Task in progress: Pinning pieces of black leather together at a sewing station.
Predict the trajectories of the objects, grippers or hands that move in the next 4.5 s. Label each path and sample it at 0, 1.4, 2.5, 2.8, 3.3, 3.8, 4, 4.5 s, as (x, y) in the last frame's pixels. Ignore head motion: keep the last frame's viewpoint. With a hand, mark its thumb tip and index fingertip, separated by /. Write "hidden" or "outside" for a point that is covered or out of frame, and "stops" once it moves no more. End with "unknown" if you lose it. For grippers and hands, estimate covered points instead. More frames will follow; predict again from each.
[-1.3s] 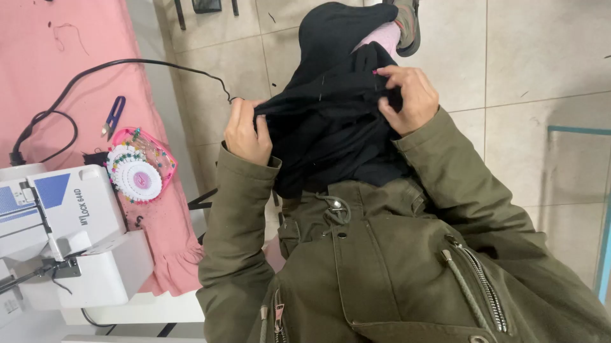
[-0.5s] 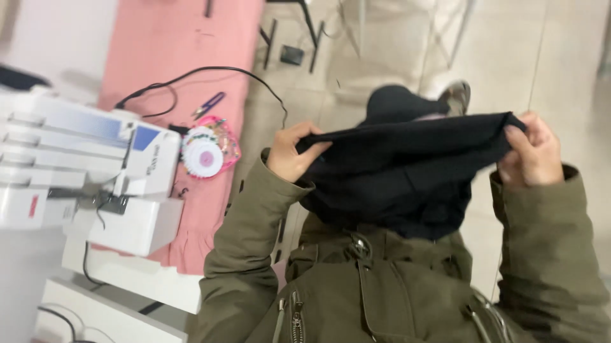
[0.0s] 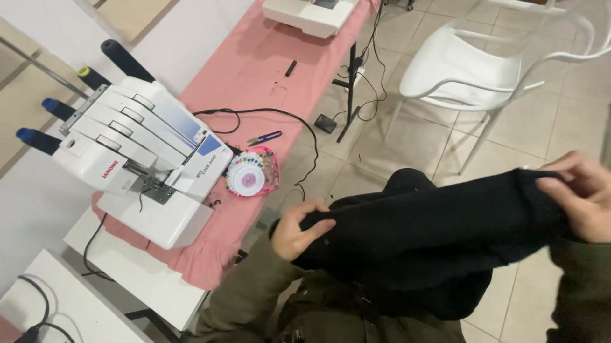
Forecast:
black garment: (430, 238) (384, 253) (386, 251) (384, 251) (383, 254) (387, 252) stops
left hand: (331, 225)/(325, 220) (362, 260)/(357, 249) (362, 262)/(365, 250) (355, 269)/(358, 239) (357, 270)/(358, 227) (376, 258)/(371, 243) stops
right hand: (542, 181)/(546, 185) (390, 257)/(392, 253) (388, 253)/(392, 249) (385, 253)/(391, 249) (383, 253)/(389, 250) (386, 255)/(388, 249) (389, 261)/(398, 254) (397, 259)/(401, 255)

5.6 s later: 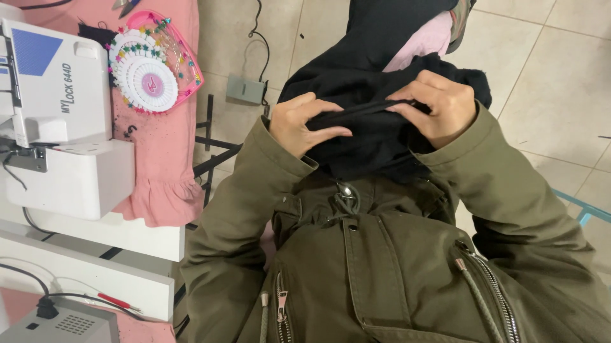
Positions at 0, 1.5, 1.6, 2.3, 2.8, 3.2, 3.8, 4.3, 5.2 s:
black garment: (368, 119) (367, 122) (367, 121) (363, 120) (362, 120) (364, 122) (367, 116) (357, 110) (344, 111)
left hand: (346, 132)/(335, 107) (350, 115)/(351, 105) (351, 115)/(351, 104) (351, 115)/(348, 103) (355, 119)/(348, 105) (349, 117)/(346, 106) (350, 107)/(346, 98) (348, 93)/(346, 85) (324, 97)/(317, 90)
right hand: (393, 107)/(394, 97) (375, 113)/(378, 97) (375, 114)/(377, 96) (366, 110)/(372, 102) (368, 104)/(367, 98) (367, 105)/(368, 99) (368, 102)/(365, 97) outside outside

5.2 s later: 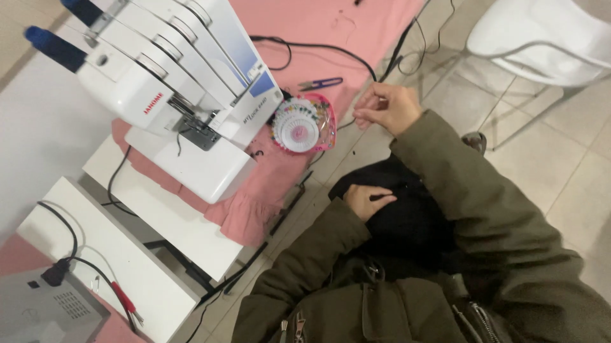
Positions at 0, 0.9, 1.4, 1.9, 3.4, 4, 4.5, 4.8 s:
black garment: (401, 214) (432, 217) (442, 218) (442, 218) (438, 240) (441, 240) (448, 231) (449, 229)
green-headed sewing pin: hidden (409, 218) (422, 224) hidden hidden hidden hidden hidden
left hand: (394, 198)/(388, 191) (405, 209)/(403, 201) (418, 223)/(422, 214) (404, 215)/(405, 214) (445, 228)/(445, 219) (447, 235)/(450, 225) (433, 225)/(433, 216) (430, 231)/(431, 218)
right hand: (358, 112)/(361, 108) (411, 228)/(412, 229) (412, 229)/(419, 236) (416, 232)/(418, 233) (434, 233)/(416, 226) (436, 242)/(427, 244) (513, 230)/(518, 226) outside

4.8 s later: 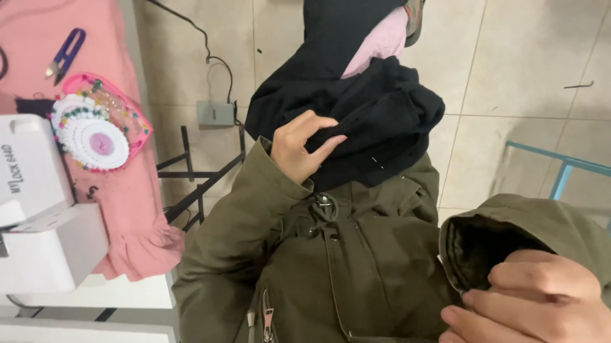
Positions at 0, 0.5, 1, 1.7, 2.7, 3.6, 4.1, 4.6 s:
black garment: (358, 124) (357, 122) (358, 122) (352, 123) (357, 127) (363, 125) (359, 107) (356, 91)
left hand: (341, 138)/(332, 123) (342, 157)/(357, 141) (333, 133)/(342, 112) (331, 120)/(334, 98) (308, 141)/(306, 110) (309, 133)/(316, 114) (355, 152)/(374, 138) (312, 111)/(322, 97)
right hand: (438, 318)/(440, 318) (401, 126)/(371, 116) (405, 129)/(417, 101) (401, 148)/(399, 133) (452, 86)/(469, 90) (397, 78)/(402, 56) unknown

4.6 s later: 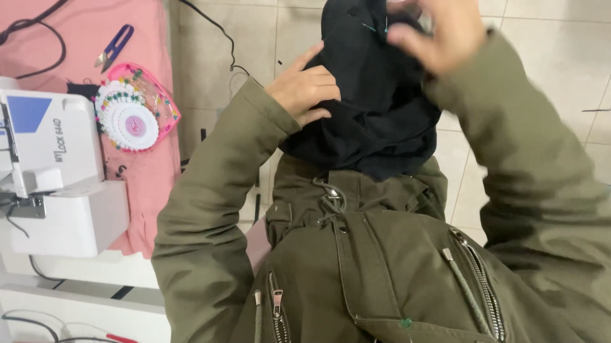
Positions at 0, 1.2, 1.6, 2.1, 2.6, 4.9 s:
black garment: (368, 100) (358, 107) (363, 106) (360, 126) (362, 131) outside
left hand: (325, 117)/(335, 104) (309, 179)/(324, 171) (302, 168)/(313, 161) (282, 178)/(292, 168) (279, 186)/(295, 176) outside

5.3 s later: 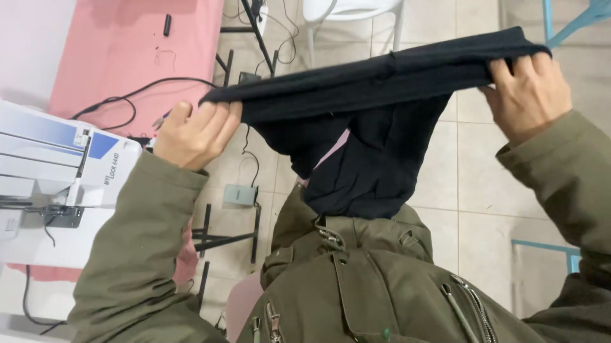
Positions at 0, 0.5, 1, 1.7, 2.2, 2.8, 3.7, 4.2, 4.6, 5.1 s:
black garment: (363, 114) (358, 126) (344, 151) (343, 150) (350, 149) (351, 155) (353, 151) (345, 147) (344, 143) (374, 135)
left hand: (221, 108)/(231, 92) (242, 134)/(249, 119) (240, 161)/(246, 147) (267, 170)/(273, 159) (262, 169)/(268, 157) (259, 170)/(266, 159) (244, 154)/(244, 154) (243, 134)/(249, 126) (222, 94)/(232, 90) (242, 130)/(221, 132)
right hand: (488, 82)/(502, 67) (469, 105)/(469, 93) (409, 162)/(399, 148) (389, 169)/(388, 157) (425, 156)/(419, 155) (431, 173)/(428, 165) (450, 167)/(420, 160) (438, 196)/(428, 201) (458, 210)/(446, 204) (524, 133)/(529, 117)

